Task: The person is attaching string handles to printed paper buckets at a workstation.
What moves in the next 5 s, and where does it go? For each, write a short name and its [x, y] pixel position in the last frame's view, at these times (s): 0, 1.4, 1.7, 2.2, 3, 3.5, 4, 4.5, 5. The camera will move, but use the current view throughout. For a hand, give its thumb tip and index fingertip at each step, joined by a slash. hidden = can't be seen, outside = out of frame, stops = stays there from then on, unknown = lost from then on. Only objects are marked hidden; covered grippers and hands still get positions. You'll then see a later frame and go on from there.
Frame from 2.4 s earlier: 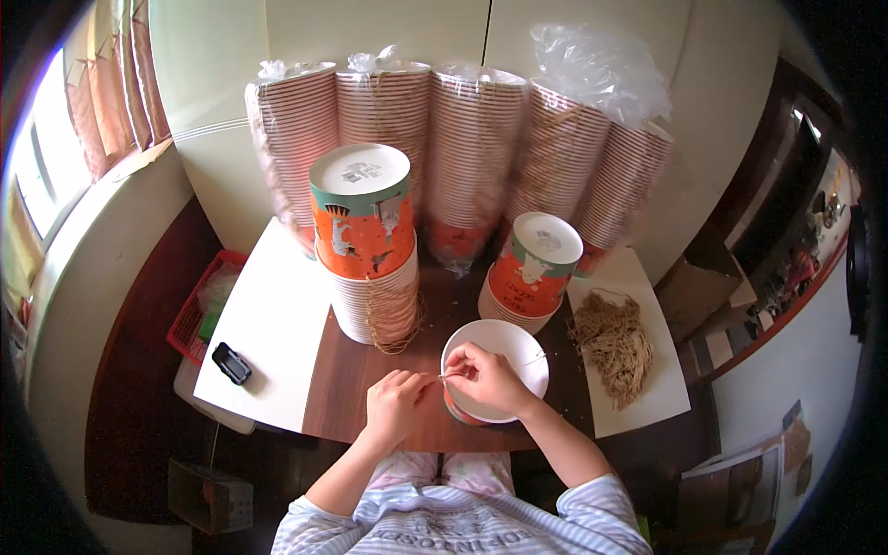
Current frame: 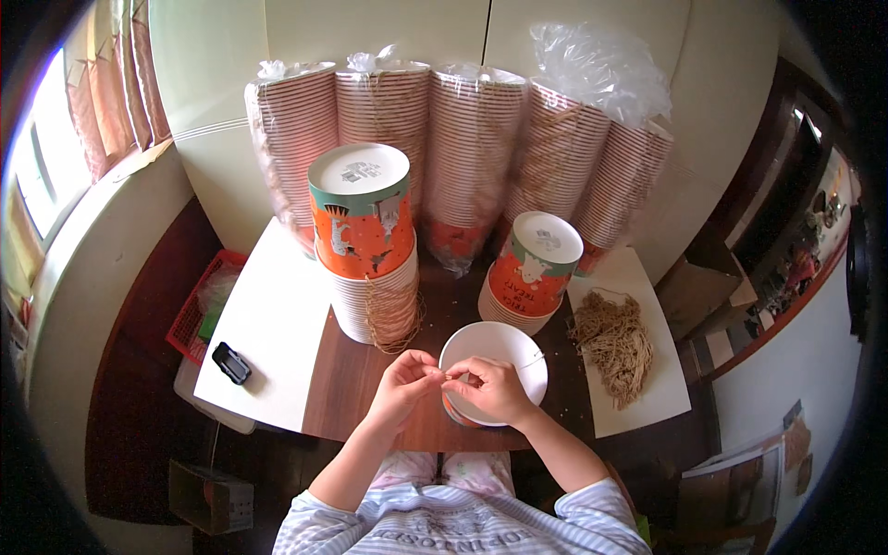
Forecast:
orange printed paper bucket: [494, 372] [487, 372] [486, 372] [485, 371] [485, 371] [483, 372] [470, 355] [460, 358] [476, 366]
piece of twine: [465, 376] [452, 383] [451, 383] [446, 384] [448, 395] [449, 403] [451, 415] [484, 410] [495, 402]
left hand: [437, 375]/[431, 363] [438, 387]/[437, 387] [439, 382]/[436, 383] [431, 377]/[425, 377] [433, 400]/[433, 383] [422, 400]/[426, 390] [431, 417]/[431, 408] [438, 423]/[444, 421] [431, 401]/[434, 403]
right hand: [446, 386]/[451, 374] [452, 382]/[455, 379] [450, 384]/[454, 380] [454, 384]/[456, 383] [453, 399]/[453, 393] [462, 409]/[465, 406] [458, 428]/[463, 419] [450, 433]/[453, 433] [453, 448]/[450, 448]

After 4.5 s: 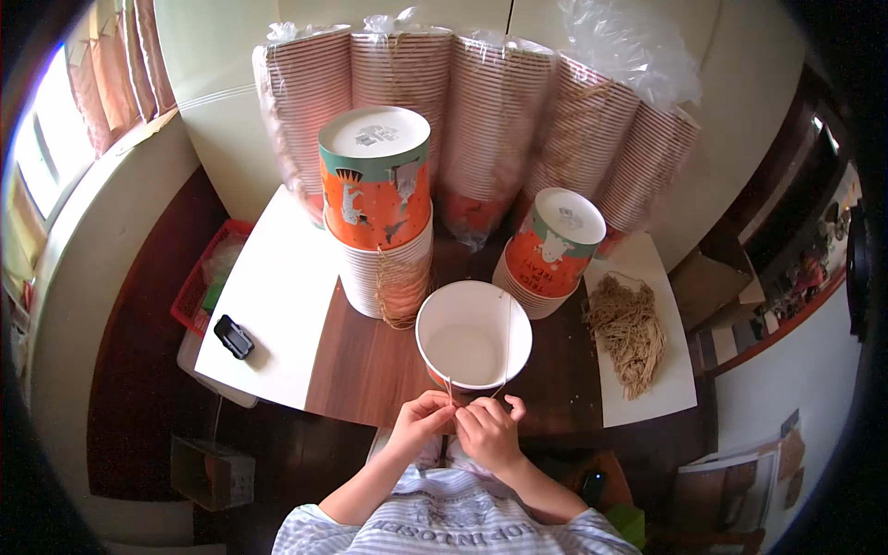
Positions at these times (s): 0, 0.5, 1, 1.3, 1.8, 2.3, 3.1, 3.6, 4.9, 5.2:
orange printed paper bucket: [473, 337] [489, 346] [501, 336] [507, 337] [506, 352] [398, 297] [376, 167] stops
piece of twine: [494, 393] [506, 385] [508, 370] [511, 368] [540, 358] [484, 321] [388, 256] [389, 262] hidden hidden
left hand: [447, 405]/[453, 403] [441, 381]/[444, 384] [453, 359]/[452, 363] [457, 357]/[455, 360] [437, 352]/[443, 326] [313, 238]/[327, 234] [326, 180]/[331, 192] [328, 190]/[331, 201] [387, 335]/[383, 330] [438, 382]/[442, 369]
right hand: [458, 416]/[461, 417] [461, 431]/[458, 432] [464, 421]/[463, 420] [464, 419]/[465, 419] [517, 394]/[521, 390] [493, 217]/[477, 228] [420, 213]/[421, 201] [422, 224]/[420, 209] [555, 243]/[565, 228] [565, 242]/[568, 239]

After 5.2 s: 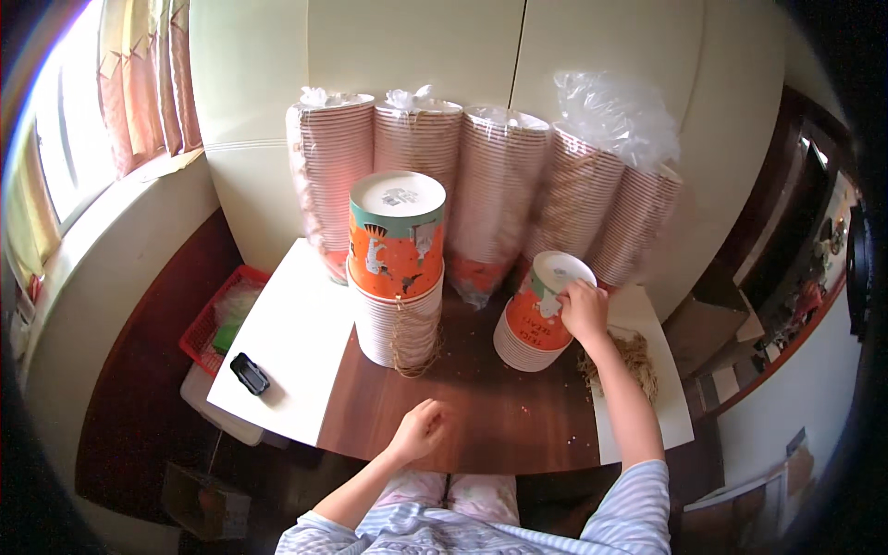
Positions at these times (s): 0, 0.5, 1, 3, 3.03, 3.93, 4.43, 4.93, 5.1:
orange printed paper bucket: [552, 301] [548, 299] [609, 281] [482, 397] [481, 399] [467, 415] [475, 400] [472, 401] [481, 409]
left hand: [447, 422]/[451, 410] outside outside [456, 350]/[462, 339] [456, 349]/[462, 339] [457, 356]/[467, 353] [449, 348]/[460, 339] [422, 391]/[428, 367] [430, 409]/[430, 378]
right hand: [562, 297]/[565, 295] [575, 283]/[583, 284] [669, 312]/[669, 318] [506, 444]/[507, 437] [505, 442]/[507, 435] [496, 444]/[496, 435] [501, 434]/[507, 416] [607, 387]/[607, 379] [609, 384]/[608, 381]

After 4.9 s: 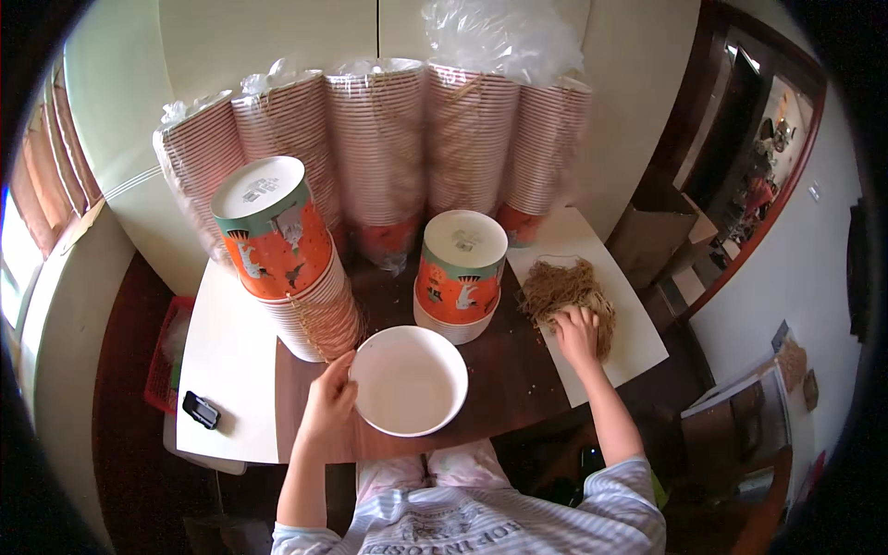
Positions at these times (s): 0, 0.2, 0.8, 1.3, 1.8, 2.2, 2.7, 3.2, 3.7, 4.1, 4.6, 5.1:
piece of twine: hidden hidden [518, 365] [516, 361] [495, 360] [446, 374] [447, 356] [447, 353] [446, 354] [444, 355] [438, 355] [389, 367]
left hand: [354, 383]/[353, 356] [367, 400]/[358, 367] [379, 425]/[353, 392] [399, 433]/[399, 418] [437, 423]/[436, 412] [368, 419]/[366, 413] [352, 393]/[350, 388] [351, 394]/[357, 381] [355, 397]/[359, 382] [355, 394]/[358, 382] [326, 399]/[333, 401] [362, 391]/[361, 376]
right hand: [557, 324]/[556, 317] [560, 321]/[558, 317] [483, 410]/[488, 405] [495, 382]/[505, 369] [470, 391]/[477, 378] [416, 420]/[406, 401] [364, 387]/[361, 381] [371, 387]/[372, 384] [370, 384]/[371, 381] [369, 384]/[369, 381] [375, 392]/[374, 381] [379, 383]/[373, 374]

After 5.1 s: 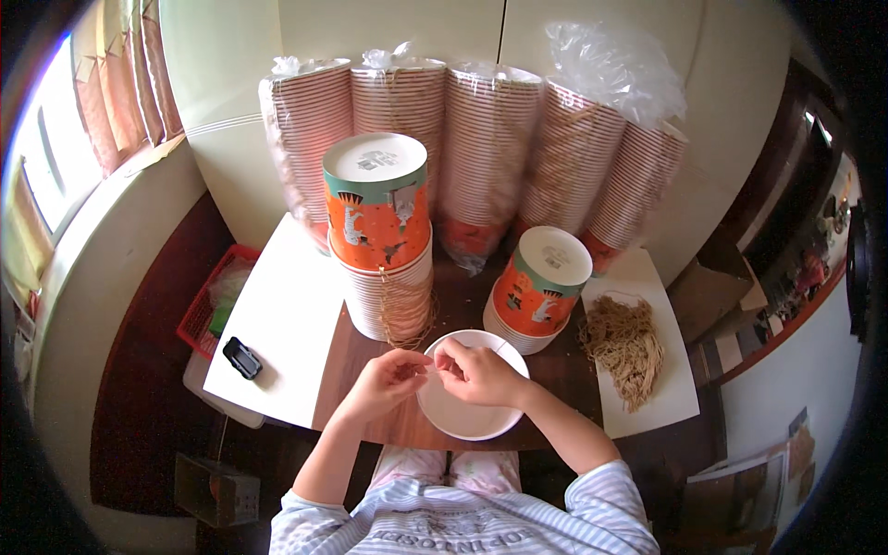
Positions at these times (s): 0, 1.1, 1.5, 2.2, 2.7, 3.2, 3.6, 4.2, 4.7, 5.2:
piece of twine: [458, 359] [423, 365] [415, 365] [418, 363] [418, 362] [419, 362] [419, 362] [419, 371] stops
left hand: [424, 377]/[427, 363] [411, 373]/[406, 369] [405, 368]/[399, 361] [405, 379]/[403, 372] [406, 375]/[406, 368] [409, 372]/[410, 366] [413, 374]/[413, 369] [411, 378]/[405, 352] [415, 374]/[411, 349] [415, 380]/[409, 377]
right hand: [444, 373]/[441, 363] [419, 385]/[425, 379] [424, 375]/[424, 369] stops

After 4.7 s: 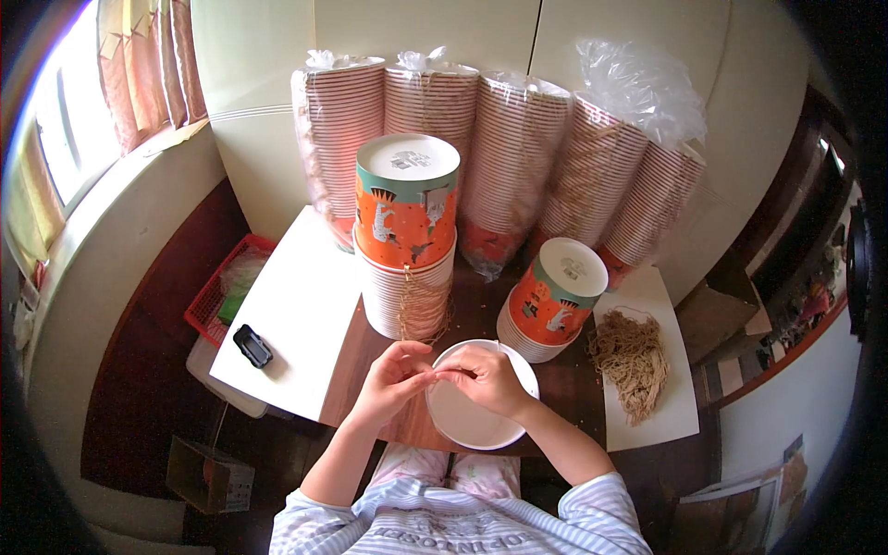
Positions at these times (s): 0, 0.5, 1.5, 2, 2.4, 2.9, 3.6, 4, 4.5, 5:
orange printed paper bucket: [483, 394] [481, 393] [482, 393] [481, 394] [480, 388] [498, 362] [488, 369] [486, 372] [488, 361] [485, 354]
piece of twine: [436, 372] [434, 375] [432, 383] [434, 384] [441, 406] [463, 415] [451, 436] stops
left hand: [431, 373]/[428, 348] [429, 379]/[423, 376] [427, 386]/[424, 388] [424, 381]/[421, 380] [415, 400]/[409, 398] [442, 420]/[436, 418] [450, 445]/[450, 445] [446, 416]/[449, 417] [457, 402]/[454, 405] [455, 392]/[448, 390]
right hand: [440, 377]/[441, 371] [442, 376]/[444, 372] [440, 383]/[439, 377] [443, 384]/[445, 382] [440, 430]/[448, 412] [479, 427]/[485, 422] [449, 466]/[454, 467] [446, 489]/[448, 487] stops

